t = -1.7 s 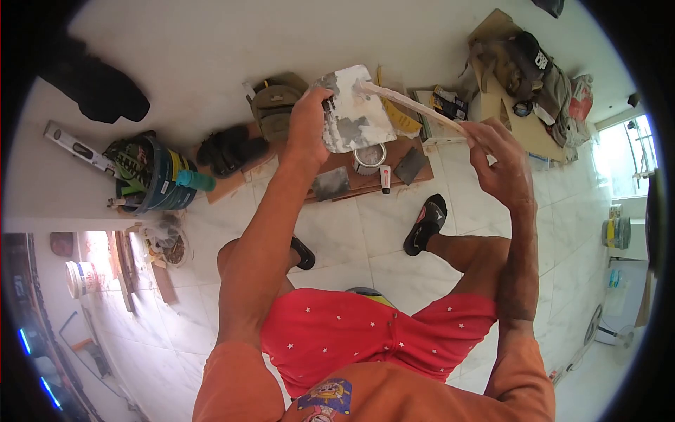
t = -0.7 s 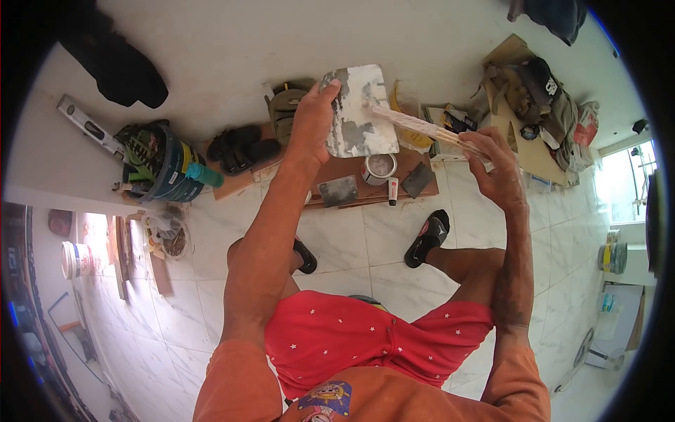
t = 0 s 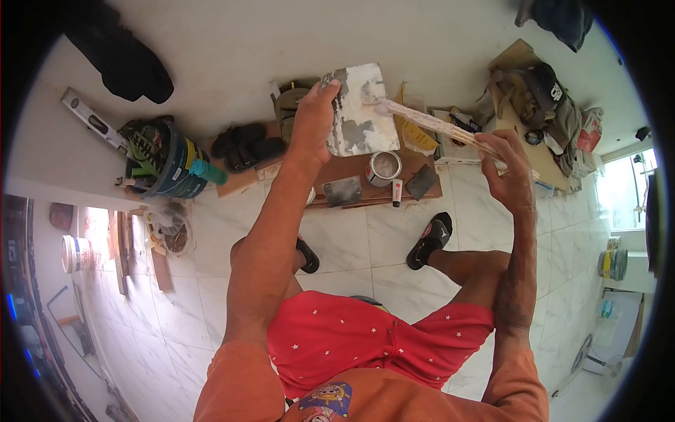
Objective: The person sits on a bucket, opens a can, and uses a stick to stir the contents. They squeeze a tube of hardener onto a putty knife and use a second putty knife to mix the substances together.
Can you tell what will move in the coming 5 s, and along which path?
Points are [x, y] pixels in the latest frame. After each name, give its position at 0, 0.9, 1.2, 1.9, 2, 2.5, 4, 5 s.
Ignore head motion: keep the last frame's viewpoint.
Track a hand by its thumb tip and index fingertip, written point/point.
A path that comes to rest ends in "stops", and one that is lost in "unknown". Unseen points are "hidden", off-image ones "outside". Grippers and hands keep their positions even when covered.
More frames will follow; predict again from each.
wide paint-stained putty knife: [361, 110] [370, 123] [366, 121] [346, 104] [341, 103] [345, 106] [354, 117] [367, 161]
wooden stirring stick: [456, 133] [478, 112] [490, 111] [449, 126] [438, 137] [421, 168] [430, 181] [450, 173]
left hand: [336, 82]/[346, 82] [356, 89]/[365, 89] [350, 85]/[353, 82] [314, 80]/[330, 83] [308, 78]/[325, 81] [315, 76]/[329, 78] [332, 91]/[341, 94] [356, 143]/[353, 141]
right hand: [485, 157]/[481, 135] [509, 127]/[500, 108] [519, 124]/[510, 107] [487, 155]/[481, 141] [472, 158]/[466, 149] [418, 167]/[418, 166] [439, 182]/[436, 189] [462, 177]/[455, 182]

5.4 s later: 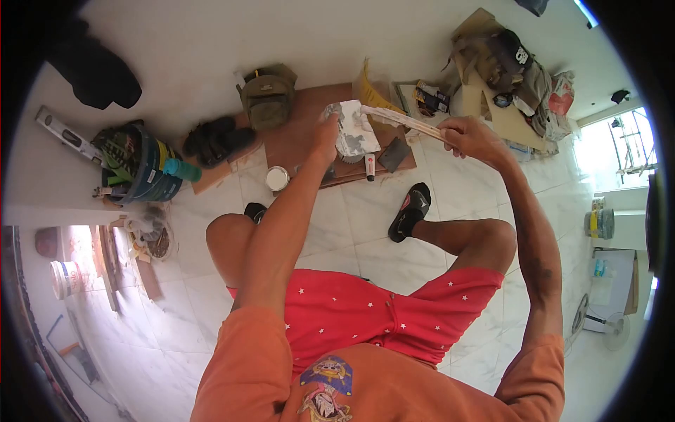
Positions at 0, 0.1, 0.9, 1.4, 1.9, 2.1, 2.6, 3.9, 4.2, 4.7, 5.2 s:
wide paint-stained putty knife: [352, 129] [354, 124] [334, 153] [337, 142] [334, 143] [334, 147] [335, 143] [306, 140] [292, 134] [272, 136] [261, 122]
wooden stirring stick: [425, 129] [433, 124] [479, 160] [469, 156] [463, 157] [460, 157] [473, 157] [496, 147] [481, 148] [428, 169] [419, 183]
left hand: [335, 113]/[337, 109] [335, 108]/[338, 102] [300, 119]/[320, 108] [302, 112]/[328, 109] [300, 112]/[330, 113] [300, 113]/[331, 113] [302, 112]/[329, 110] [264, 107]/[286, 95] [246, 110]/[257, 90] [225, 119]/[239, 108] [218, 113]/[232, 101]
right hand: [446, 132]/[441, 137] [457, 128]/[451, 131] [540, 192]/[534, 170] [532, 200]/[526, 175] [528, 198]/[519, 174] [519, 198]/[512, 174] [531, 196]/[525, 173] [549, 193]/[546, 171] [518, 202]/[512, 183] [463, 201]/[448, 187] [443, 206]/[430, 197]

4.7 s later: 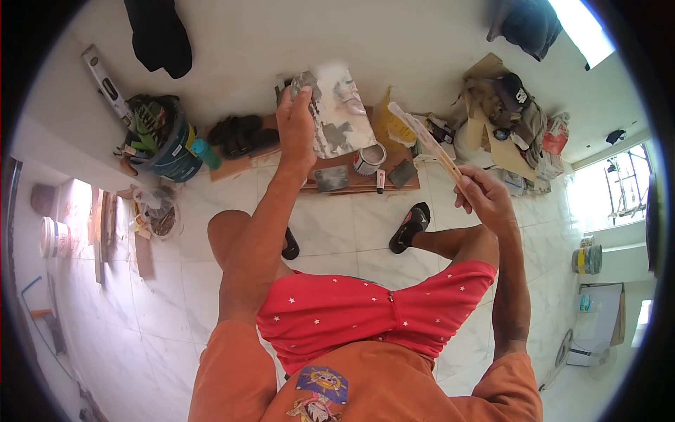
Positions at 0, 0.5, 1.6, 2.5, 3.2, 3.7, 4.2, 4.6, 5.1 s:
wide paint-stained putty knife: [335, 111] [322, 104] [305, 98] [316, 112] [317, 107] [324, 105] [323, 105] [326, 105] [339, 115]
wooden stirring stick: [441, 155] [433, 167] [421, 177] [420, 177] [396, 158] [386, 158] [384, 163] [396, 171] [410, 167]
left hand: [305, 89]/[315, 86] [293, 87]/[303, 83] [278, 86]/[294, 77] [295, 81]/[313, 82] [293, 81]/[303, 85] [297, 71]/[310, 74] [297, 73]/[311, 78] [302, 77]/[311, 80] [320, 93]/[326, 96]
right hand: [466, 178]/[454, 171] [450, 183]/[440, 180] [434, 187]/[424, 185] [434, 188]/[424, 187] [401, 159]/[401, 159] [388, 156]/[391, 156] [392, 168]/[393, 164] [398, 170]/[399, 175] [413, 165]/[411, 172]

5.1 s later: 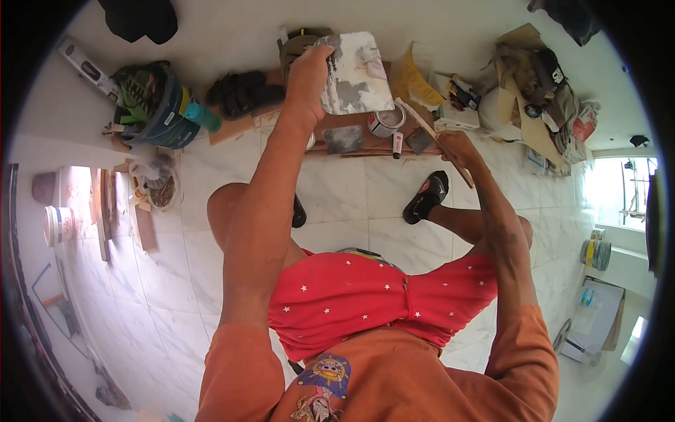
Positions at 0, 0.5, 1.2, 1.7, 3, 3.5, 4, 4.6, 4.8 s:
wide paint-stained putty knife: [354, 74] [378, 104] [410, 102] [404, 86] [400, 84] [396, 82] [323, 45] [290, 47] [298, 48]
wooden stirring stick: [435, 137] [471, 126] [525, 132] [515, 139] [543, 128] [538, 111] [492, 124] [422, 128] [419, 129]
left hand: [329, 47]/[337, 51] [360, 83]/[365, 83] [398, 70]/[407, 69] [372, 53]/[388, 55] [365, 53]/[378, 52] [365, 47]/[374, 41] [271, 25]/[286, 20] [232, 24]/[251, 18] [241, 17]/[264, 10]
right hand: [438, 135]/[436, 142] [478, 128]/[471, 131] [557, 153]/[553, 142] [556, 183]/[554, 161] [574, 166]/[575, 142] [573, 168]/[571, 145] [516, 157]/[507, 145] [438, 140]/[436, 135] [430, 135]/[429, 132]

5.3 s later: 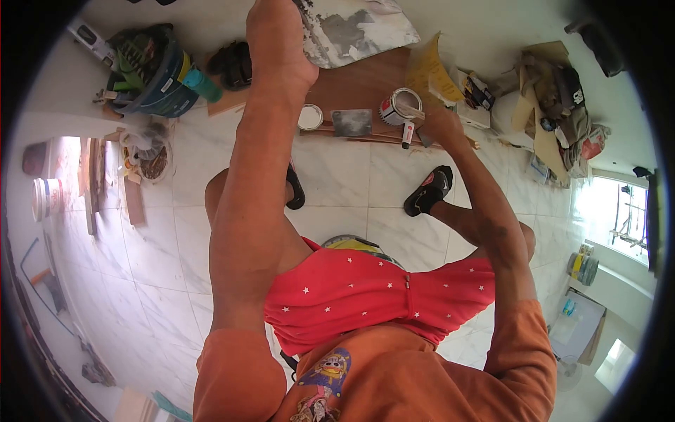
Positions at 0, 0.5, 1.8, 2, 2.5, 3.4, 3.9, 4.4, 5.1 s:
wide paint-stained putty knife: [353, 23] [346, 19] [332, 17] [331, 16] [339, 17] [323, 11] [279, 4] hidden hidden
wooden stirring stick: [428, 119] [438, 116] [437, 115] [436, 117] [424, 118] [432, 117] [345, 95] [342, 89] [318, 90]
right hand: [426, 122]/[428, 119] [451, 122]/[446, 123] [449, 119]/[453, 126] [449, 120]/[453, 132] [429, 120]/[433, 122] [438, 112]/[434, 121] [354, 98]/[353, 105] [316, 95]/[311, 92] [308, 125]/[304, 133]

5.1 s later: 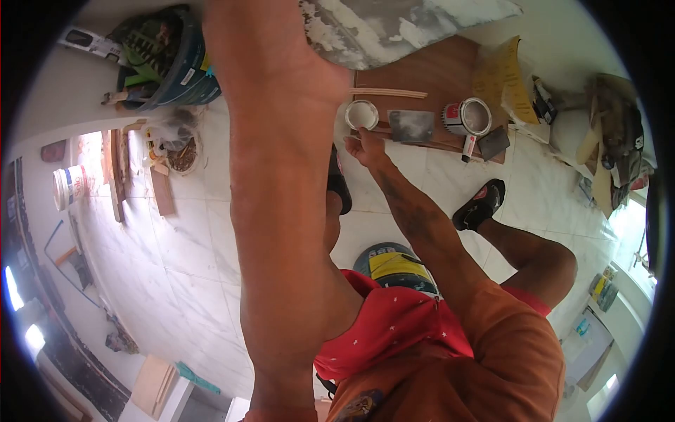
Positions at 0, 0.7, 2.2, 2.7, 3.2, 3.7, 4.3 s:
wide paint-stained putty knife: hidden [375, 8] [462, 28] [457, 41] [503, 25] [544, 84] [560, 99]
round metal can lid: [362, 116] [403, 130] [484, 124] [490, 120] [490, 120] [490, 120] hidden
white hardener tube with black cap: [468, 147] [468, 147] [468, 147] [470, 143] [460, 165] [570, 208] [558, 191]
right hand: [360, 125]/[355, 132] [412, 137]/[409, 140] [494, 135]/[491, 132] [469, 156]/[466, 143] [459, 172]/[461, 159] [580, 230]/[583, 200] [552, 228]/[581, 199]

